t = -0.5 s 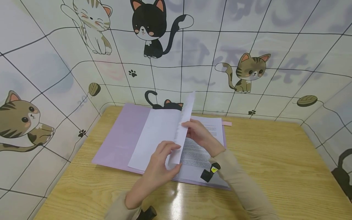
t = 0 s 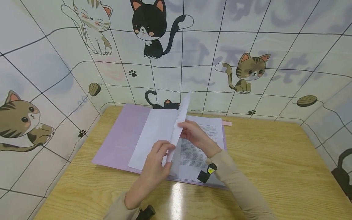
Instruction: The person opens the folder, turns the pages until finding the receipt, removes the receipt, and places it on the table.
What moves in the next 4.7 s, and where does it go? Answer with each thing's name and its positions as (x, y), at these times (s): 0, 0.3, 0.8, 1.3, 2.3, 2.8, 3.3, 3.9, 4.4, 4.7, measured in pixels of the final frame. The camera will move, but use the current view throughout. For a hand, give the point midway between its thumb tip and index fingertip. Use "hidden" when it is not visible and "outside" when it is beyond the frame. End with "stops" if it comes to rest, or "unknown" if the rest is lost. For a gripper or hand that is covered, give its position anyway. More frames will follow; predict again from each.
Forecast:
white printed page: (178, 133) (174, 137) (167, 138) (160, 138) (159, 141) stops
left hand: (173, 155) (166, 153) (151, 149) (138, 149) (136, 157) (136, 158) stops
right hand: (179, 123) (178, 124) (186, 126) (194, 127) (206, 126) (210, 126) (215, 125) (223, 117) (226, 115) (226, 114)

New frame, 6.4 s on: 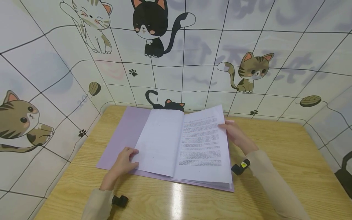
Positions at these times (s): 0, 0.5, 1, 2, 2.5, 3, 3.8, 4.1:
white printed page: (203, 145) (203, 144) (202, 143) (199, 140) (196, 137) (194, 137) (192, 134) (189, 134)
left hand: (139, 159) (139, 159) (140, 159) (140, 159) (140, 159) (144, 159) (173, 161) (182, 162)
right hand: (219, 123) (217, 127) (214, 131) (208, 133) (202, 132) (200, 129) (194, 127) (191, 128)

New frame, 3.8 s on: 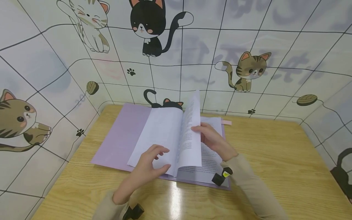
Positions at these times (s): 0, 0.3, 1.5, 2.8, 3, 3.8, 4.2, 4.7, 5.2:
white printed page: (190, 133) (187, 133) (181, 130) (162, 137) (159, 138) (158, 139) stops
left hand: (171, 159) (180, 161) (174, 157) (139, 150) (137, 151) (134, 157) stops
right hand: (192, 126) (189, 127) (179, 128) (196, 128) (199, 128) (207, 128) (212, 127) (216, 125) (221, 121)

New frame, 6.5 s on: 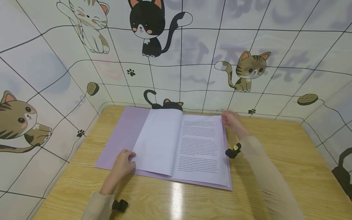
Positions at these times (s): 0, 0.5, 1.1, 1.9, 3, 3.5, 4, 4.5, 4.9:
white printed page: (200, 149) (200, 149) (200, 148) (201, 145) (198, 140) (195, 138) (190, 136) (185, 134) (181, 134)
right hand: (225, 112) (226, 112) (224, 113) (220, 119) (209, 126) (203, 127) (195, 125) (187, 124) (183, 123)

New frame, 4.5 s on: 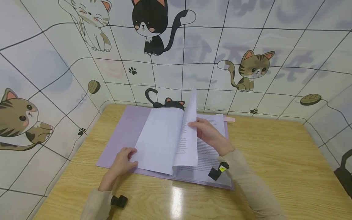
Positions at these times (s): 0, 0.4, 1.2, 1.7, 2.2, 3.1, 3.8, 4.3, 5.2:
white printed page: (187, 134) (183, 134) (180, 134) (177, 134) (174, 134) (171, 134) (171, 135) (168, 137) (161, 137)
left hand: (138, 157) (138, 157) (149, 157) (163, 161) (170, 158) (174, 158) (165, 156) (152, 151) (137, 152)
right hand: (189, 123) (185, 123) (181, 123) (178, 123) (175, 124) (168, 124) (167, 126) (172, 128) (192, 127)

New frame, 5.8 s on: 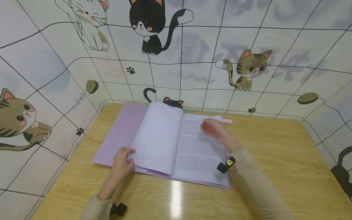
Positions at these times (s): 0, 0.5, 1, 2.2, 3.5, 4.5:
white printed page: (200, 148) (200, 148) (200, 148) (199, 146) (199, 141) (193, 138)
right hand: (206, 122) (214, 119) (221, 115) (223, 117) (214, 118) (202, 121)

